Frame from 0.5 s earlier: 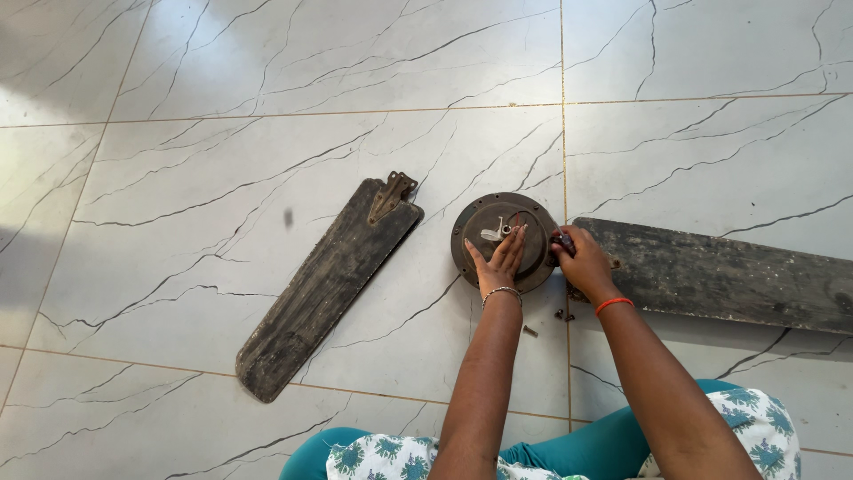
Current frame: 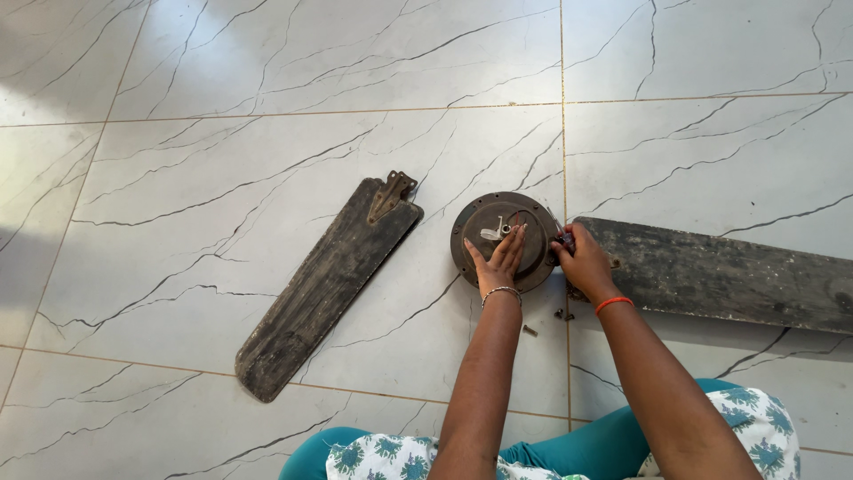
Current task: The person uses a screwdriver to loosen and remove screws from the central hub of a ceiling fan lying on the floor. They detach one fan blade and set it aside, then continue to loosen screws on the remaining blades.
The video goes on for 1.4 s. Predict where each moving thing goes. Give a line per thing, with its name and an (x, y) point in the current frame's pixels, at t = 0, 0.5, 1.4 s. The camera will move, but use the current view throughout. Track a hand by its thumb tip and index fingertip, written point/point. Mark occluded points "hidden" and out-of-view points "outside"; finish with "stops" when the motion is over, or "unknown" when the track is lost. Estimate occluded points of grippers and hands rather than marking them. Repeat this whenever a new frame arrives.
screwdriver with dark handle: (565, 240) (564, 232) (561, 285)
right hand: (555, 243)/(563, 234) (559, 241)/(565, 238) (561, 301)/(567, 294)

